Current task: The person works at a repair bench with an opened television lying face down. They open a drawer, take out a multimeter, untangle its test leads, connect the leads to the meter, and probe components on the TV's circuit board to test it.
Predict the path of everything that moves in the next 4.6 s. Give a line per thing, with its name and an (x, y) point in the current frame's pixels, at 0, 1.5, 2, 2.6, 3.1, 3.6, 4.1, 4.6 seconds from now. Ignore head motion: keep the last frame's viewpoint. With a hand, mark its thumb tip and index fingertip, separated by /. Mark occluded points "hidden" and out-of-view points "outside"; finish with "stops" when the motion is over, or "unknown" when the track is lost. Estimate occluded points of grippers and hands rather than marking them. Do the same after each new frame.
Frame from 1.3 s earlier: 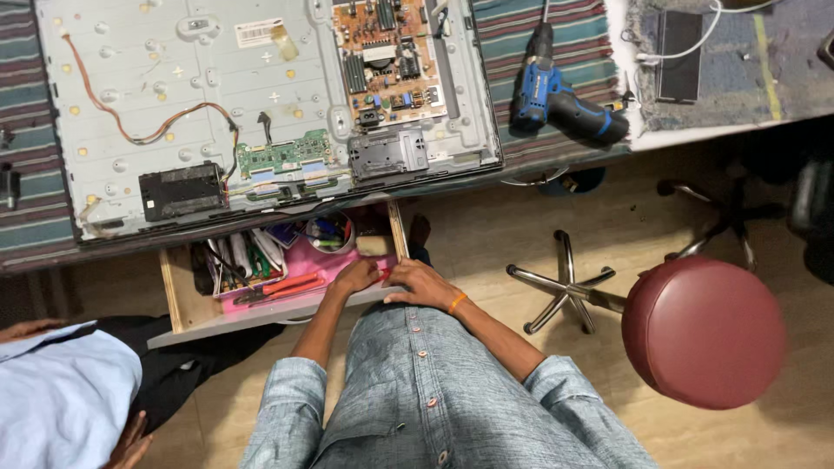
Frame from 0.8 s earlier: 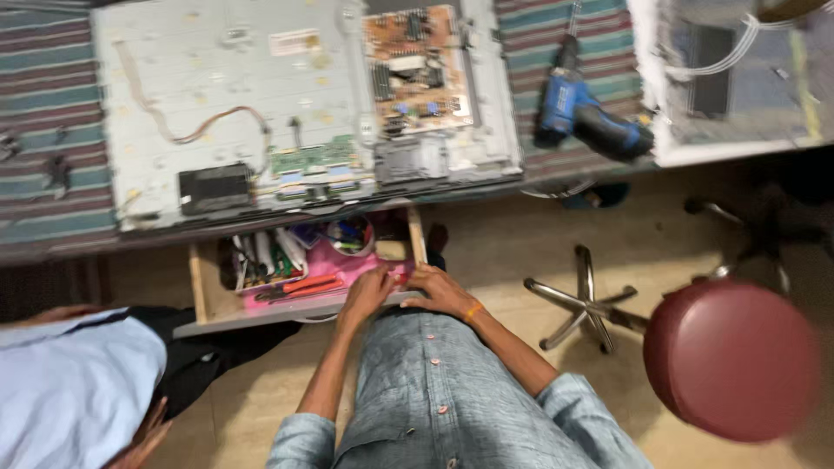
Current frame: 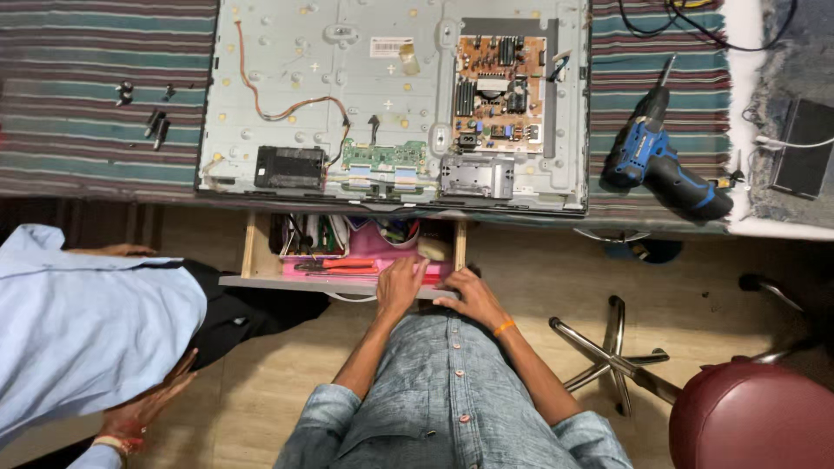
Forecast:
wooden tool drawer with grey front: (352, 258) (348, 241) hidden hidden hidden hidden hidden hidden
left hand: (426, 264)/(414, 266) (412, 189)/(410, 190) (518, 53)/(499, 78) (517, 45)/(499, 84) (485, 34)/(473, 72) (484, 42)/(475, 83) (473, 51)/(460, 85) (475, 55)/(460, 84)
right hand: (437, 305)/(439, 288) (571, 206)/(581, 192) (570, 218)/(580, 207) (572, 220)/(582, 210) (575, 220)/(583, 211) stops

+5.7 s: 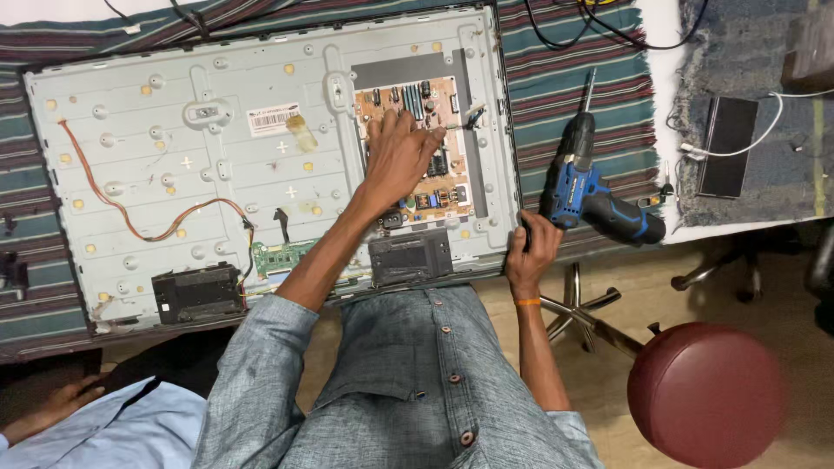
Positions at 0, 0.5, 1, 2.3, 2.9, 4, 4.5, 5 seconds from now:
left hand: (441, 135)/(428, 143) (443, 126)/(423, 144) (456, 127)/(435, 143) (471, 271)/(462, 256) (446, 256)/(442, 246) (443, 245)/(440, 239) stops
right hand: (520, 227)/(524, 214) (519, 226)/(523, 214) (520, 226)/(523, 214) (509, 219)/(511, 207) (486, 214)/(491, 204) stops

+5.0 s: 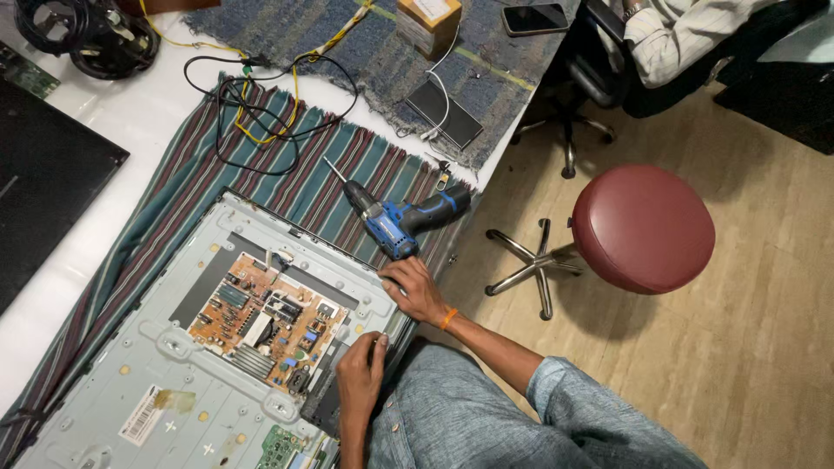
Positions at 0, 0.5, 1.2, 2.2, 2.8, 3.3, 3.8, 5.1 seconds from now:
left hand: (382, 338)/(378, 336) (383, 338)/(379, 336) (394, 334)/(390, 333) (405, 326)/(399, 326) (413, 314)/(407, 317) (417, 306)/(410, 313) (418, 299)/(409, 302) (425, 296)/(415, 304)
right hand: (386, 285)/(382, 275) (385, 284)/(382, 274) (393, 279)/(391, 270) (404, 270)/(397, 263) (411, 261)/(404, 255) (414, 253)/(407, 248) (414, 246)/(409, 240) (416, 247)/(410, 241)

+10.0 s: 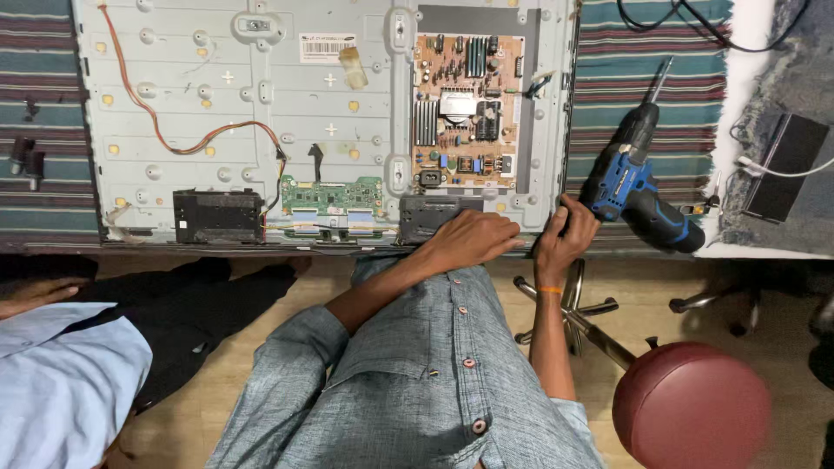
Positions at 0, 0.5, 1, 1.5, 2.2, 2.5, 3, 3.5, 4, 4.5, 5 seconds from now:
wooden tool drawer with grey front: hidden hidden hidden hidden hidden hidden (269, 233) (286, 237) (303, 260) (321, 290) (312, 304)
left hand: (517, 245)/(506, 236) (503, 259)/(497, 247) (348, 280)/(358, 285) (245, 247)/(269, 224) (267, 245)/(273, 230) (264, 241)/(262, 238) (255, 211)/(242, 233) (254, 240)/(255, 238) (254, 270)/(224, 283) (320, 270)/(314, 264) (352, 272)/(343, 265)
right hand: (563, 208)/(563, 198) (563, 208)/(563, 197) (571, 208)/(566, 196) (564, 211)/(560, 198) (551, 210)/(552, 199) (546, 204)/(548, 194) (520, 205)/(528, 194) (415, 277)/(429, 247) (390, 306)/(392, 282) (399, 322)/(398, 302) (395, 324)/(391, 304)

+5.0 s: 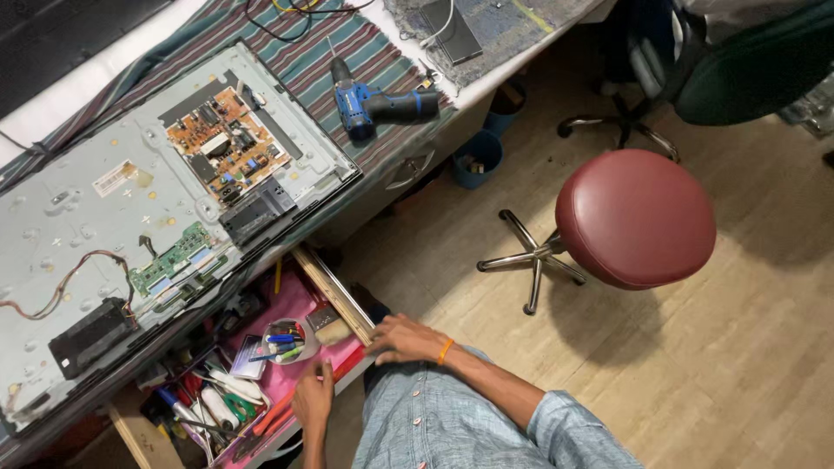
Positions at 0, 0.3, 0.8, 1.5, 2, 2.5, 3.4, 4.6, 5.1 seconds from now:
left hand: (327, 362)/(321, 366) (325, 358)/(320, 366) (347, 343)/(341, 355) (355, 339)/(350, 351) (360, 340)/(355, 350) (355, 343)/(349, 354) (360, 346)/(352, 355) stops
right hand: (380, 367)/(366, 354) (377, 384)/(355, 361) (391, 359)/(378, 345) (398, 350)/(385, 338) (397, 358)/(387, 344) (399, 360)/(390, 346) stops

